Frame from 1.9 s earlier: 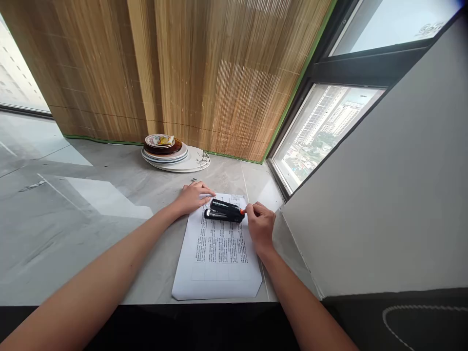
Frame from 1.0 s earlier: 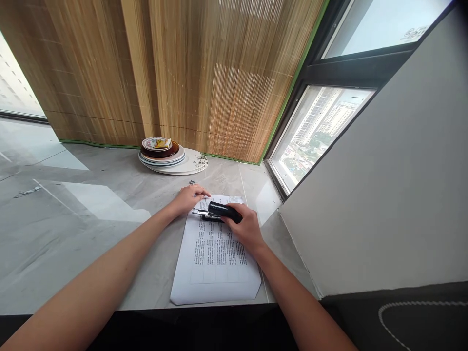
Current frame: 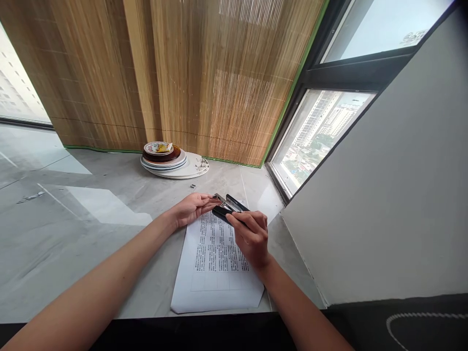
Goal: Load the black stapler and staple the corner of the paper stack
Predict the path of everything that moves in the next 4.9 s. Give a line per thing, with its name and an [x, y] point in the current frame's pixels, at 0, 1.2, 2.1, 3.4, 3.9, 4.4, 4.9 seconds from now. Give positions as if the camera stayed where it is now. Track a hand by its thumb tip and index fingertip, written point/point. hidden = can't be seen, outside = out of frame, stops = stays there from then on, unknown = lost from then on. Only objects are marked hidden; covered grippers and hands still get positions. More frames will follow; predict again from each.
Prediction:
strip of staples: [193, 186] [193, 186] [193, 186] [214, 199] [216, 205] [215, 207] hidden
strip of staples: hidden [212, 193] [269, 194] [255, 195] stops
left hand: [211, 200]/[219, 199] [214, 195]/[213, 194] [182, 176]/[186, 182] [217, 200]/[218, 198] [221, 209]/[221, 206] stops
right hand: [237, 219]/[224, 216] [235, 215]/[235, 208] [260, 189]/[257, 191] [234, 209]/[231, 204] stops

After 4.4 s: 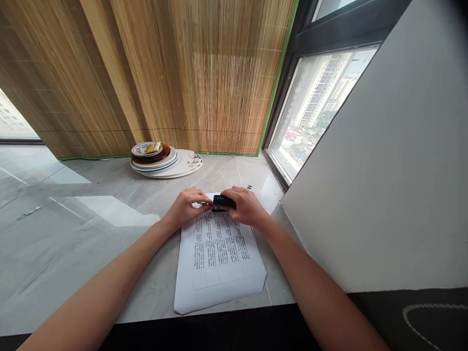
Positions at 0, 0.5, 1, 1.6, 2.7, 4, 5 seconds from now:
black stapler: [225, 204] [227, 202] [222, 207] [247, 190] [236, 199] [230, 200] [230, 201]
stack of printed paper: [219, 251] [219, 251] [219, 251] [210, 253] [199, 268] stops
left hand: [213, 208]/[214, 204] [211, 208]/[212, 206] [210, 205]/[210, 201] [207, 215]/[213, 200] [204, 226]/[227, 212] [207, 228]/[229, 214] [207, 228]/[228, 215]
right hand: [227, 207]/[221, 202] [227, 206]/[223, 198] [221, 212]/[216, 204] [247, 193]/[243, 188] [231, 204]/[224, 197] [224, 201]/[220, 199] [225, 201]/[220, 199]

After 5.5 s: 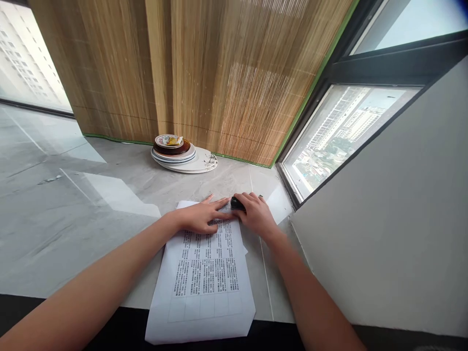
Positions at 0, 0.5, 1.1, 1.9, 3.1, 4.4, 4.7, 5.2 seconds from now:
black stapler: [239, 205] [231, 199] [244, 226] [244, 226] [219, 210] [223, 214] [234, 194] [236, 194]
stack of printed paper: [205, 268] [236, 260] stops
strip of staples: [261, 196] [261, 196] [261, 196] [198, 183] stops
left hand: [214, 228]/[238, 218] [200, 175]/[205, 180] [191, 172]/[192, 179] [166, 167]/[167, 171] [210, 202]/[215, 204] [208, 196]/[214, 197] [201, 174]/[209, 178] [206, 184]/[210, 181]
right hand: [239, 209]/[235, 202] [232, 204]/[231, 197] [264, 200]/[259, 206] [189, 197]/[195, 186] [219, 214]/[218, 206] [225, 223]/[222, 214] [238, 197]/[229, 191] [238, 201]/[235, 193]

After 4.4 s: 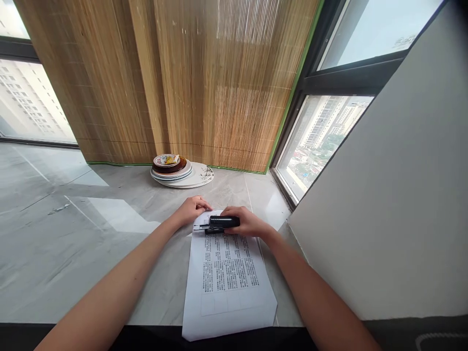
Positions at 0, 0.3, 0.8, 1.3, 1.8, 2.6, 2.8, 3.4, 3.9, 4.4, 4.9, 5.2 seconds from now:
black stapler: [222, 224] [230, 204] [233, 204] [229, 223] [225, 234] [225, 234] [225, 234] [233, 210] [232, 210] [232, 210] [238, 209] [227, 217]
strip of staples: hidden hidden [203, 227] [210, 215] [218, 203] [254, 200] hidden hidden hidden hidden hidden [255, 201]
strip of staples: [198, 197] [198, 197] [198, 197] [198, 197] [198, 197] [198, 197] [197, 199] [203, 190] [214, 204] [214, 208] hidden hidden
left hand: [206, 208]/[212, 209] [198, 189]/[206, 191] [204, 197]/[207, 194] [208, 226]/[209, 225] [220, 207]/[218, 205] [194, 200]/[199, 195] [196, 201]/[201, 200] [206, 194]/[208, 192] [219, 208]/[218, 206] [219, 212]/[220, 209] [217, 213]/[219, 212] [219, 218]/[219, 210]
right hand: [224, 233]/[220, 224] [234, 207]/[224, 202] [234, 211]/[230, 203] [234, 232]/[229, 222] [222, 215]/[219, 204] [254, 200]/[255, 201] [252, 199]/[254, 198] [228, 214]/[229, 205] [230, 212]/[230, 205] [229, 214]/[230, 206] [235, 214]/[235, 206] [224, 223]/[224, 214]

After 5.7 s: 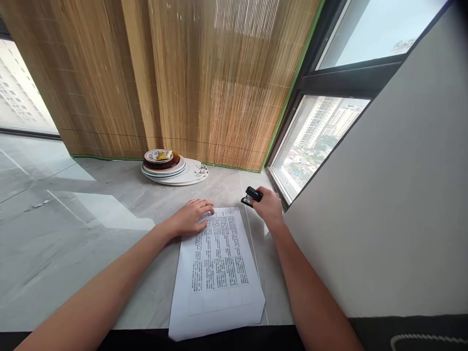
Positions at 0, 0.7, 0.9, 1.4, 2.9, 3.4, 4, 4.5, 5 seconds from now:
black stapler: [252, 197] [239, 209] [237, 210] [234, 209] [229, 211] [239, 209] [194, 233] [197, 244] [197, 244]
stack of printed paper: [216, 269] [209, 278] [207, 281] [208, 280] [207, 280] [206, 280] [183, 284] stops
left hand: [207, 222]/[215, 218] [211, 235]/[232, 221] [210, 237]/[232, 222] [211, 237]/[232, 223] [212, 238]/[232, 223] [210, 235]/[231, 223] [178, 189]/[185, 191] [178, 190]/[185, 191] [154, 185]/[161, 186]
right hand: [253, 201]/[254, 197] [237, 214]/[239, 212] [232, 212]/[229, 211] [230, 212]/[228, 209] [231, 214]/[229, 215] [243, 215]/[242, 211] [204, 232]/[208, 231] [245, 205]/[242, 207] [181, 207]/[187, 196]

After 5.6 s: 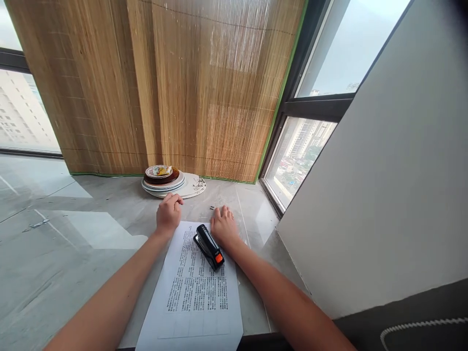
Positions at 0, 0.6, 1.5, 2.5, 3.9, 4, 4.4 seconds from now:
black stapler: [209, 247] [209, 247] [216, 234] [213, 237] [213, 210] [215, 208] [209, 236]
strip of staples: [212, 208] [183, 209] [183, 209] [183, 209] hidden hidden hidden
left hand: [175, 203]/[182, 205] [178, 203]/[187, 203] [203, 225]/[210, 225] [200, 220]/[208, 222] [197, 207]/[203, 202] [198, 208]/[203, 202] [196, 202]/[194, 195]
right hand: [213, 218]/[216, 209] [192, 219]/[188, 215] [212, 246]/[208, 234] [232, 243]/[229, 237] [220, 217]/[203, 216] [222, 216]/[206, 209] [212, 247]/[201, 236]

